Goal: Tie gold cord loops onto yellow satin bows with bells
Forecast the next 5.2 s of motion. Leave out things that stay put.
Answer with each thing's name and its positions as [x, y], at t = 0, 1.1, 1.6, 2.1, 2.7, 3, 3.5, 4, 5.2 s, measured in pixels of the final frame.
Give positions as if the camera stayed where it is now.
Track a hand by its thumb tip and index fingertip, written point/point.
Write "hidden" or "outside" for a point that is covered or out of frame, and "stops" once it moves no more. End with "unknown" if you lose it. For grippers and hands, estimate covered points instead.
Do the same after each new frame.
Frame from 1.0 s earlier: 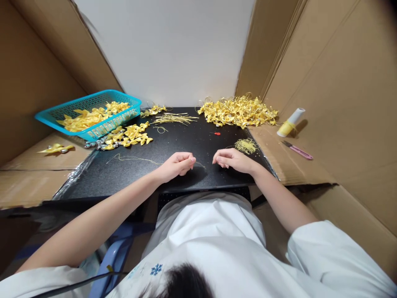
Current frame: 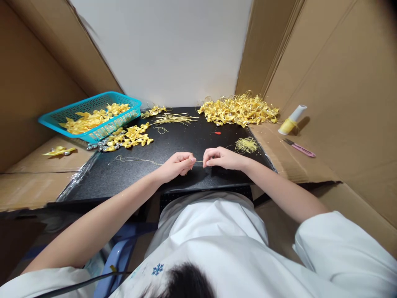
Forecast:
gold cord: [199, 161] [196, 161] [197, 154] [201, 155] [228, 137] [233, 137] [243, 130] [249, 128] [213, 142]
pink thread snips: [301, 148] [301, 148] [301, 148] [301, 148] [306, 143] [310, 140] [282, 135] [274, 133] [288, 144]
left hand: [197, 160]/[187, 168] [196, 158]/[188, 166] [191, 153]/[179, 160] [200, 156]/[190, 157] [228, 134]/[219, 135] [232, 134]/[223, 135] [241, 128]/[236, 129] [248, 125]/[243, 127] [210, 142]/[198, 142]
right hand: [206, 165]/[204, 169] [194, 163]/[197, 167] [206, 158]/[208, 163] [292, 144]/[297, 138] [295, 144]/[294, 147] [298, 143]/[296, 146] [259, 138]/[259, 146] [253, 136]/[257, 143] [285, 144]/[286, 144]

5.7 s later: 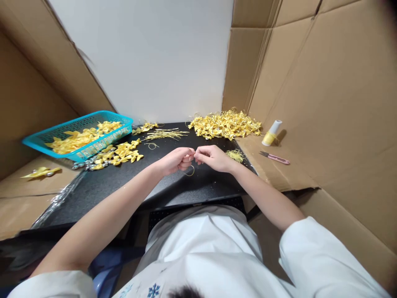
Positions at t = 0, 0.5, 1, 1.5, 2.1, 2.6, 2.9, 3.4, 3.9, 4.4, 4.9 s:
gold cord: [194, 164] [194, 154] [201, 155] [195, 156] [195, 163] [197, 159] [194, 164] [193, 151] [197, 165] [188, 158] [187, 149]
left hand: [195, 157]/[186, 159] [188, 145]/[188, 149] [194, 154]/[196, 155] [185, 144]/[200, 156] [186, 146]/[202, 163] [191, 163]/[192, 163] [191, 165]/[190, 166] [179, 157]/[176, 158] [178, 157]/[176, 158] [182, 149]/[182, 162] [175, 147]/[164, 153]
right hand: [191, 157]/[197, 164] [196, 161]/[203, 166] [204, 149]/[209, 156] [199, 157]/[196, 155] [197, 163]/[195, 166] [202, 156]/[203, 158] [198, 167]/[195, 158] [207, 144]/[213, 154] [217, 137]/[217, 142] [188, 156]/[196, 165] [202, 143]/[209, 154]

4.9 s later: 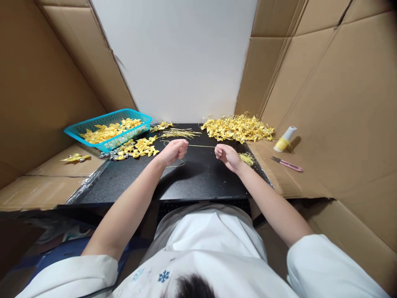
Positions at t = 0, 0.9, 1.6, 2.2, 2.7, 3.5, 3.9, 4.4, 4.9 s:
gold cord: [201, 147] [203, 147] [209, 153] [210, 156] [206, 156] [205, 154] [206, 154] [208, 156] [208, 158]
left hand: [191, 144]/[180, 149] [195, 149]/[186, 154] [211, 156]/[208, 163] [206, 154]/[208, 159] [204, 156]/[202, 164] [202, 147]/[203, 152] [205, 151]/[199, 158] [207, 154]/[206, 155] [209, 163]/[206, 164]
right hand: [215, 143]/[221, 153] [215, 142]/[218, 151] [210, 148]/[210, 153] [209, 156]/[213, 161] [207, 156]/[207, 156] [208, 152]/[211, 154] [208, 158]/[208, 155] [209, 160]/[209, 164] [208, 157]/[209, 161]

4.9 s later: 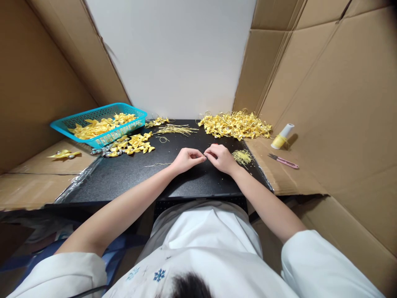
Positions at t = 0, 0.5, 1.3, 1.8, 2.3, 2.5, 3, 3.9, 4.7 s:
left hand: [207, 160]/[203, 161] [202, 153]/[200, 155] [199, 156]/[196, 160] [199, 154]/[196, 159] [200, 155]/[196, 160] [199, 155]/[197, 160] [196, 152]/[191, 157] [191, 150]/[185, 155] [194, 147]/[196, 141]

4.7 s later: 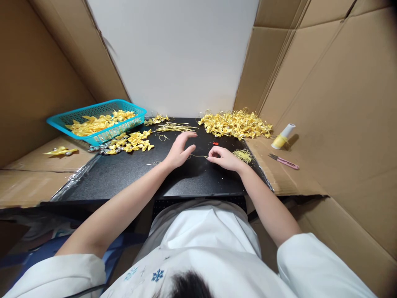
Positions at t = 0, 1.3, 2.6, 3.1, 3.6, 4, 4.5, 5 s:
gold cord: [201, 156] [205, 157] [204, 157] [207, 158] [230, 151] [240, 147] [243, 149] [213, 150]
pink thread snips: [284, 161] [284, 161] [284, 161] [284, 161] [284, 157] [270, 149] [259, 148] [276, 151]
left hand: [194, 146]/[196, 139] [201, 156]/[197, 162] [201, 157]/[196, 163] [202, 156]/[197, 161] [226, 149]/[222, 152] [238, 145]/[233, 148] [240, 147]/[236, 150] [237, 143]/[233, 147]
right hand: [207, 159]/[210, 160] [211, 154]/[213, 153] [206, 158]/[204, 159] [239, 156]/[237, 159] [279, 156]/[282, 159] [259, 151]/[261, 155] [249, 150]/[253, 155] [273, 152]/[273, 154]

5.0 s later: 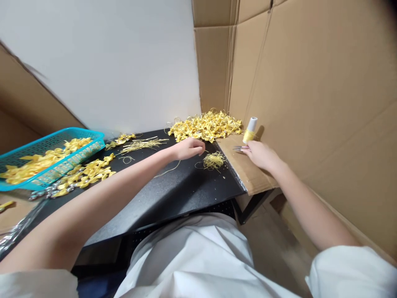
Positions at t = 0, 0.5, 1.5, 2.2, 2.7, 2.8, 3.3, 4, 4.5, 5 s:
gold cord: [177, 165] [137, 174] [155, 173] [168, 184] [170, 179] [170, 179] [170, 180] [163, 186] [166, 183] [163, 184]
pink thread snips: [245, 148] [251, 158] stops
left hand: [201, 151]/[198, 155] [157, 118]/[159, 129] [138, 222]/[129, 238] [118, 166]/[119, 159] [152, 159]/[154, 164] [152, 160]/[155, 164] [152, 169]/[151, 169] [151, 166]/[153, 165] [148, 168]/[146, 163] [149, 174]/[148, 156]
right hand: [243, 149]/[245, 151] [205, 155]/[193, 172] [180, 114]/[179, 119] [143, 155]/[153, 156] [154, 166]/[157, 167] [154, 168]/[159, 167] [155, 167]/[158, 166] [157, 173]/[152, 177] [159, 169]/[157, 171] [158, 170]/[156, 173]

